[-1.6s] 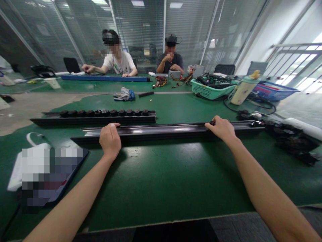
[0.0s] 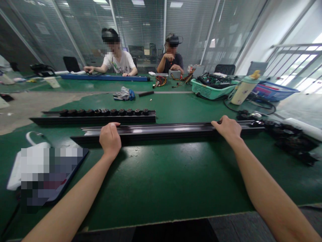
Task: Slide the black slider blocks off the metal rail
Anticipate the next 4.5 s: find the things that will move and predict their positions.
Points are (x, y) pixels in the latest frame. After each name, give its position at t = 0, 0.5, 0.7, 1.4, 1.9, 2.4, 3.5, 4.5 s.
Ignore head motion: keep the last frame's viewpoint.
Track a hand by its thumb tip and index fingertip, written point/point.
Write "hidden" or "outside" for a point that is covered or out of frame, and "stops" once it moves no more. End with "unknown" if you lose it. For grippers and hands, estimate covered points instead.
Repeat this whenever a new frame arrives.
black slider block: (220, 122) (222, 123) (222, 124) (225, 124) (229, 124) (232, 124) (237, 124) (241, 123)
right hand: (213, 121)/(219, 123) (215, 123)/(219, 124) (216, 123)/(219, 124) (219, 121)/(221, 124) (223, 120)/(225, 124) (225, 120)/(227, 124) (230, 121)/(232, 124) (234, 121)/(237, 122)

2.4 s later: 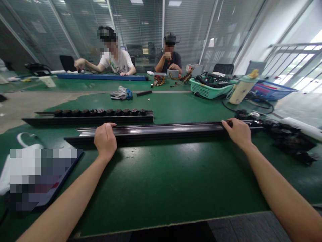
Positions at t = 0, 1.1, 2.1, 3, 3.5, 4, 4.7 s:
black slider block: (230, 124) (235, 124) (239, 123) (242, 124) (243, 124) (246, 124) (250, 124)
right hand: (223, 120)/(225, 124) (228, 121)/(230, 124) (232, 121)/(235, 122) (236, 120)/(240, 122) (236, 122)/(240, 121) (237, 123)/(242, 123) (242, 123)/(249, 123)

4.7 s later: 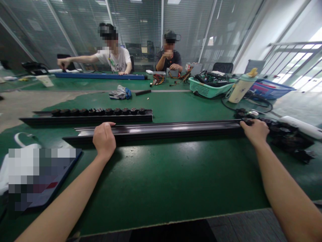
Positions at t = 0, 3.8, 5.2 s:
long black metal rail: (166, 130) (166, 130) (189, 131)
left hand: (106, 125)/(116, 126) (105, 125)/(115, 126) (114, 127)/(107, 110)

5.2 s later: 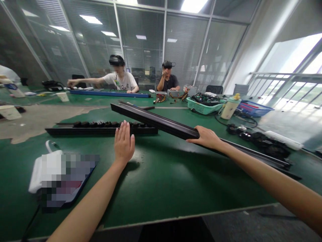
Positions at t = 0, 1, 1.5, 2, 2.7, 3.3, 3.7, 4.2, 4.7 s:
long black metal rail: (194, 135) (235, 140) (239, 137) (241, 137) (224, 130) stops
short black rail with slider blocks: (103, 130) (103, 130) (103, 130) (103, 130) (103, 130) (107, 131) (107, 133) (137, 141) (162, 142)
black slider block: (150, 125) (150, 125) (150, 125) (150, 125) (150, 125) (150, 125) (152, 130) (180, 139) (209, 135)
left hand: (133, 136)/(129, 122) (134, 136)/(132, 126) (134, 136)/(133, 129) (134, 137)/(133, 129) (136, 138)/(135, 131) (136, 139)/(136, 132) (137, 140)/(136, 133) (138, 139)/(137, 130) (139, 139)/(138, 130)
right hand: (186, 140)/(193, 133) (236, 146)/(250, 148) (243, 145)/(259, 147) (248, 145)/(261, 146) (172, 136)/(172, 127) (151, 134)/(150, 124) (151, 140)/(152, 131) (181, 149)/(178, 138) (211, 142)/(208, 132)

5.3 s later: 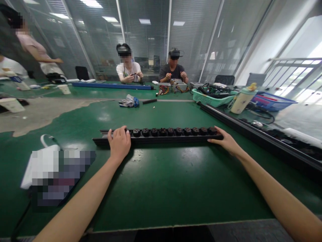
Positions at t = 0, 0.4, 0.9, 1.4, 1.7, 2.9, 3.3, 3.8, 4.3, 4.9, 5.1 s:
right hand: (207, 139)/(213, 126) (206, 136)/(210, 129) (208, 137)/(210, 131) (206, 140)/(209, 131) (208, 139)/(211, 129) (211, 137)/(215, 128) (211, 134)/(212, 129) (210, 132)/(212, 128) (211, 130)/(211, 129) stops

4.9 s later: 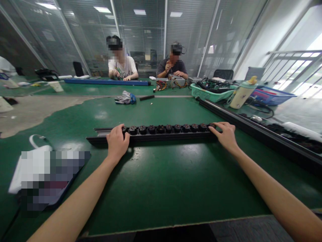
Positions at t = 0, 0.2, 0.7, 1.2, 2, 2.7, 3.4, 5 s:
black slider block: (212, 126) (213, 127) (214, 126) (215, 126) (217, 126) (219, 126) (222, 126) hidden
right hand: (211, 125)/(210, 125) (211, 125)/(210, 125) (212, 125)/(211, 125) (212, 125)/(212, 125) (215, 125)/(214, 125) (216, 125)/(216, 125) (219, 124)/(218, 125) unknown

